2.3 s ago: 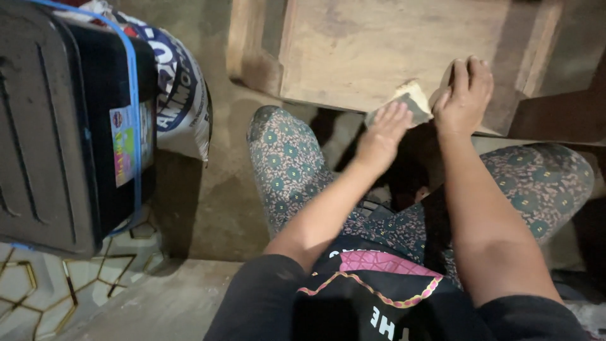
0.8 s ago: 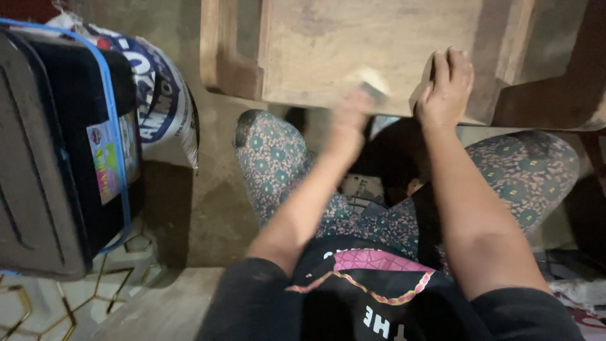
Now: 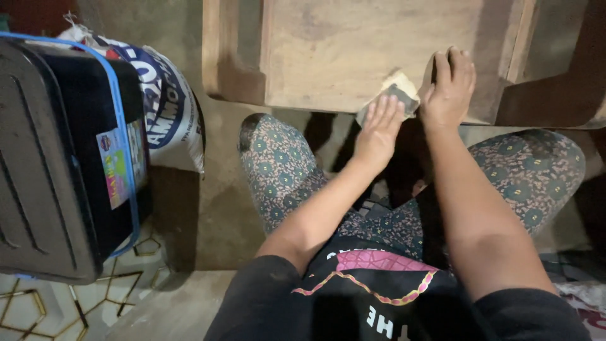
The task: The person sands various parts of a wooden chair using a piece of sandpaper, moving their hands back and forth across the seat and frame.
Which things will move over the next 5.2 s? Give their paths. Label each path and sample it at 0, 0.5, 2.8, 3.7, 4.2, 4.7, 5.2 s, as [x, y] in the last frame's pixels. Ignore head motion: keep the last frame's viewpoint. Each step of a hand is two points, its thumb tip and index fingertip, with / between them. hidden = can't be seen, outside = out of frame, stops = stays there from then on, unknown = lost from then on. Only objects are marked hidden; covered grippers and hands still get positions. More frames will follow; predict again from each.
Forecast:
folded piece of sandpaper: [392, 98] [390, 90] [394, 101] [421, 94] [379, 102] [380, 111] [431, 98]
left hand: [378, 121]/[388, 97] [373, 116]/[393, 93] [376, 116]/[383, 97] [355, 78]/[351, 66] [331, 68]/[308, 47] [334, 67]/[306, 43] [335, 66]/[312, 42]
right hand: [440, 80]/[439, 55] [438, 81]/[438, 51] [438, 79]/[441, 51] [424, 78]/[426, 82] [368, 107]/[372, 86] [380, 124]/[375, 95] [420, 101]/[423, 80]

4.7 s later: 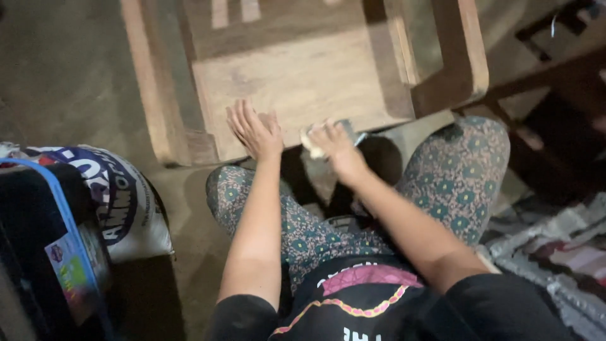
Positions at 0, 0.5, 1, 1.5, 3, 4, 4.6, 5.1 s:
folded piece of sandpaper: [329, 138] [364, 115] [378, 99] [382, 88] [352, 72] [329, 99] [343, 71] [357, 38]
right hand: [332, 149]/[319, 127] [357, 120]/[353, 104] [363, 101]/[364, 82] [370, 96]/[370, 70] [343, 63]/[338, 53] [324, 97]/[320, 81] [339, 66]/[330, 70] [345, 67]/[333, 40]

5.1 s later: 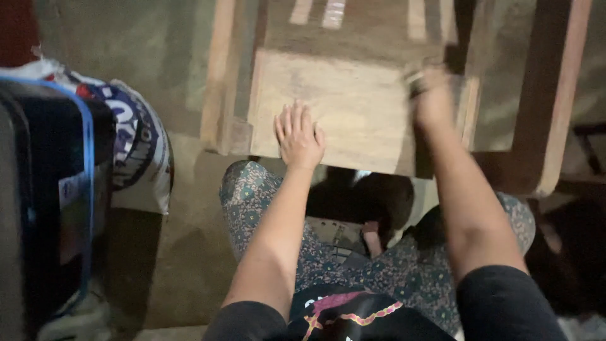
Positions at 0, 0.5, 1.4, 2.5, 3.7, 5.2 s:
folded piece of sandpaper: [428, 80] [446, 64] [457, 52] [346, 90] [401, 146] [341, 112]
left hand: [317, 127]/[307, 109] [316, 127]/[307, 108] [321, 127]/[312, 108] [319, 128]/[310, 109] [329, 134]/[320, 114] [330, 126]/[317, 106]
right hand: [404, 103]/[403, 74] [423, 74]/[416, 68] [427, 73]/[428, 74] [350, 110]/[337, 91] [398, 154]/[398, 139] [410, 199]/[429, 136]

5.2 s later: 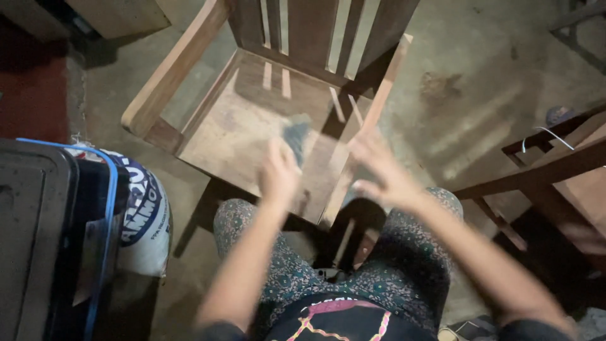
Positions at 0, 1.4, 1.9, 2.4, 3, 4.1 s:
folded piece of sandpaper: [294, 138] [200, 149] [257, 175] [230, 173] [281, 172] [183, 185]
wooden armchair with slatted back: [279, 123] [284, 127] [290, 130] stops
left hand: [288, 148]/[278, 138] [190, 160]/[186, 155] [253, 200]/[249, 190] [246, 190]/[232, 164] [280, 177]/[286, 176] [203, 185]/[194, 181]
right hand: [350, 187]/[349, 139] [289, 192]/[311, 173] [343, 155]/[352, 151] [344, 155]/[352, 151] [347, 153]/[352, 154] [301, 195]/[298, 165]

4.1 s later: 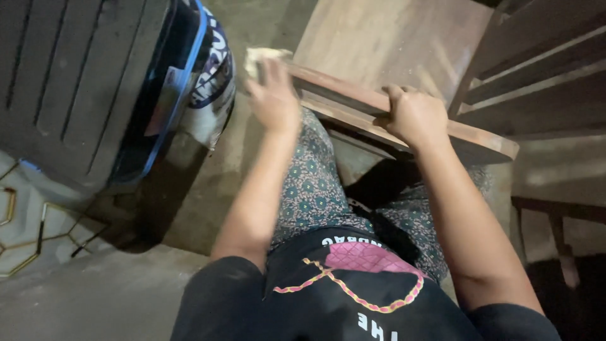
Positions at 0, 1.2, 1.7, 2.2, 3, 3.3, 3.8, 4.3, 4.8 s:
folded piece of sandpaper: [266, 64] [259, 62] [265, 62] [313, 74] [355, 82] [435, 114] [457, 125] [488, 133] [486, 139]
left hand: [286, 72]/[276, 66] [273, 80]/[272, 60] [282, 65]/[268, 67] [327, 93]/[327, 75] [349, 101]/[353, 90] [431, 127]/[436, 114] [441, 132]/[450, 118] [468, 151]/[485, 134] [466, 150]/[489, 143]
right hand: [375, 127]/[388, 92] [379, 121]/[395, 111] [383, 118]/[387, 105] [455, 134]/[452, 116] [501, 143]/[522, 144] [480, 152]/[534, 145] [474, 148]/[515, 145] [480, 149]/[512, 145] [481, 146]/[509, 145]

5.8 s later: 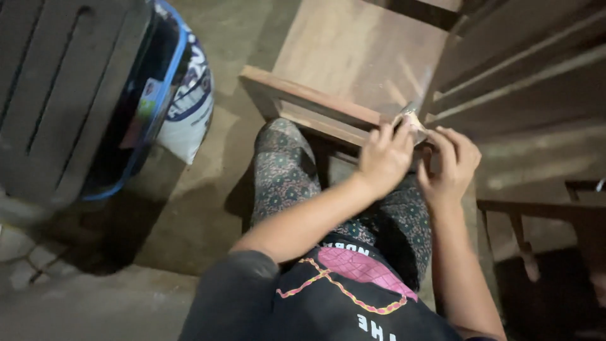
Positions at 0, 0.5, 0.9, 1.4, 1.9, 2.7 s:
folded piece of sandpaper: [408, 123] [363, 108] [383, 115] [377, 112] [367, 111] [311, 83]
left hand: [403, 138]/[406, 118] [357, 105]/[365, 106] [360, 125]/[364, 105] [369, 115]/[372, 108] [362, 109]/[363, 108] [317, 96]/[317, 90]
right hand: [423, 155]/[431, 132] [410, 145]/[425, 130] [418, 145]/[427, 130] [423, 148]/[426, 128] [413, 143]/[425, 129] [418, 140]/[425, 132]

